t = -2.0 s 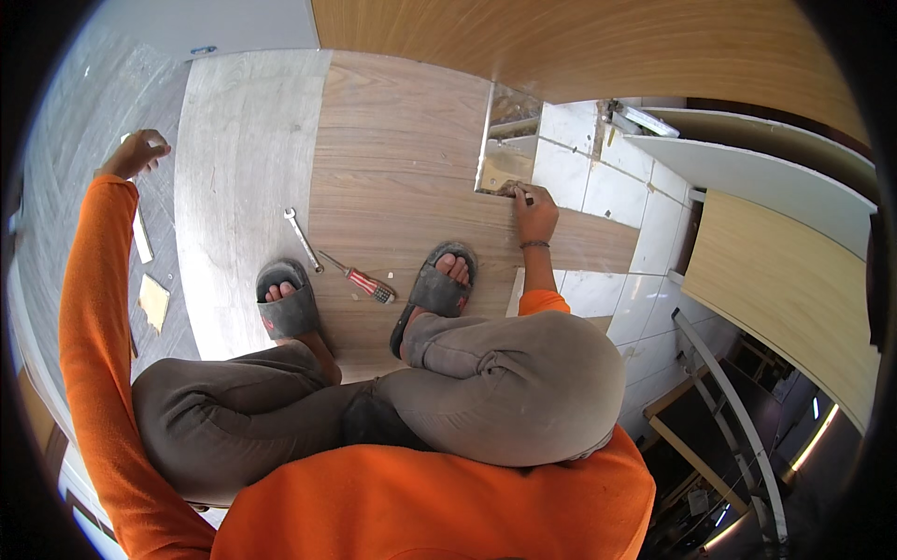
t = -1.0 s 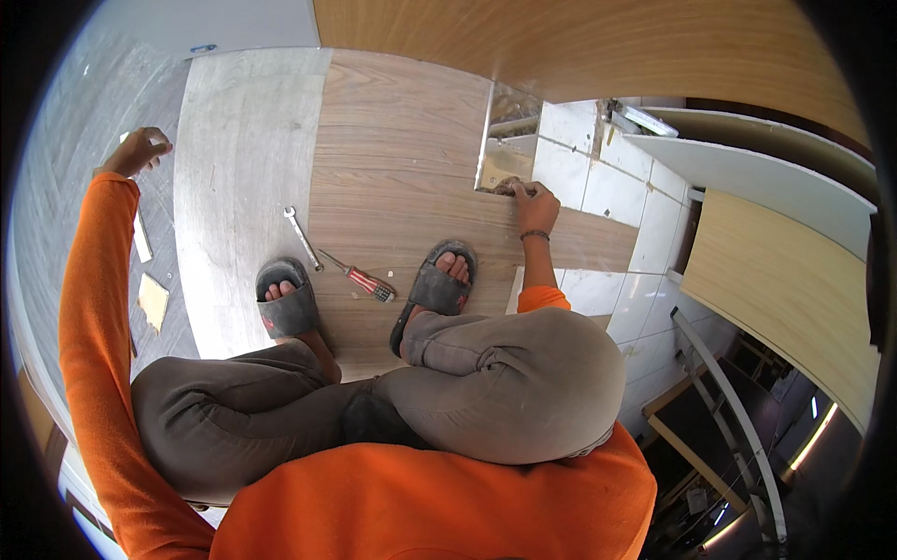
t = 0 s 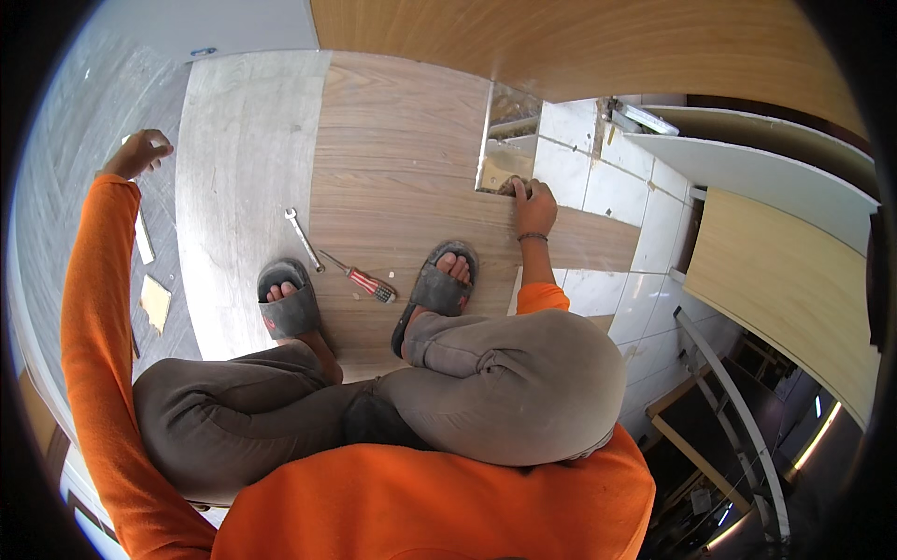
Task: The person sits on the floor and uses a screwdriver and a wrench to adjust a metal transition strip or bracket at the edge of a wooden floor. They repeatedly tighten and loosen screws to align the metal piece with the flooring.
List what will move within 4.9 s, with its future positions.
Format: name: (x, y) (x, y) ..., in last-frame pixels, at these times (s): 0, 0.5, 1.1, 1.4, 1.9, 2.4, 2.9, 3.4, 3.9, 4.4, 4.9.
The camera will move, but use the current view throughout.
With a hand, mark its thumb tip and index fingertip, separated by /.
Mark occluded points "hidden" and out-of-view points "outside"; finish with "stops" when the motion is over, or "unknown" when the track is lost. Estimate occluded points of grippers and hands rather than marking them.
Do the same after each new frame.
right hand: (520, 182)/(528, 186) (525, 190)/(528, 192) (521, 191)/(528, 190) (519, 189)/(523, 184) (517, 184)/(525, 183) (521, 186)/(529, 183) (519, 189)/(524, 188) (517, 188)/(523, 185) (520, 195)/(526, 193) (524, 202)/(523, 194) (527, 200)/(522, 192)

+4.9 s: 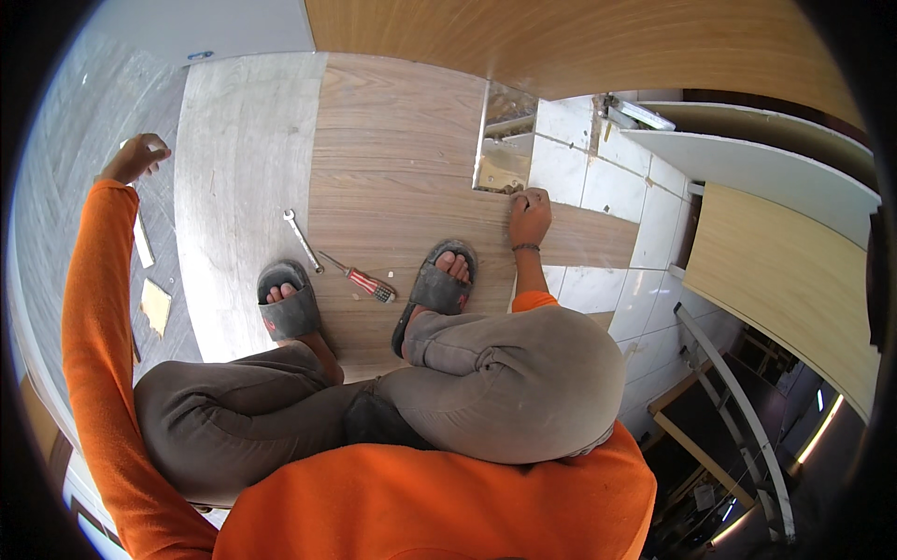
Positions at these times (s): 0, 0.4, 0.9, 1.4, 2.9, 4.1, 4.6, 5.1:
left hand: (165, 152)/(162, 150) (166, 152)/(164, 151) (145, 178)/(144, 178) (129, 212)/(128, 215) (129, 218)/(128, 220) (133, 212)/(131, 213) stops
right hand: (525, 198)/(520, 190) (522, 197)/(522, 191) (445, 160)/(445, 148) (519, 116)/(521, 113) (510, 118)/(508, 109) (515, 98)/(525, 102) (516, 107)/(521, 106) (523, 103)/(523, 106)

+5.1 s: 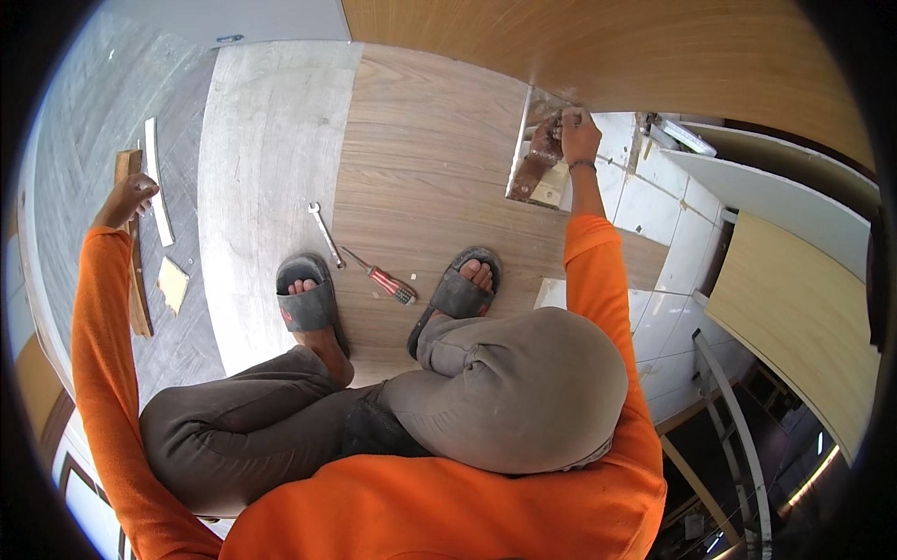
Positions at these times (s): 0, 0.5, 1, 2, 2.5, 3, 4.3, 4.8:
red-handled screwdriver: (380, 276) (380, 276) (380, 276) (380, 275) (539, 157) (585, 120) stops
left hand: (152, 187)/(151, 189) (152, 189)/(151, 188) (150, 192)/(148, 194) (158, 179)/(157, 176) (184, 132)/(184, 130) (182, 132)/(179, 130) (215, 107)/(210, 105) (215, 112)/(210, 111)
right hand: (563, 111)/(563, 114) (552, 114)/(560, 113) (563, 114)/(563, 111) (397, 289)/(401, 260) (547, 170)/(551, 151) (598, 130)/(597, 115) (576, 111)/(583, 97) (592, 124)/(598, 104)

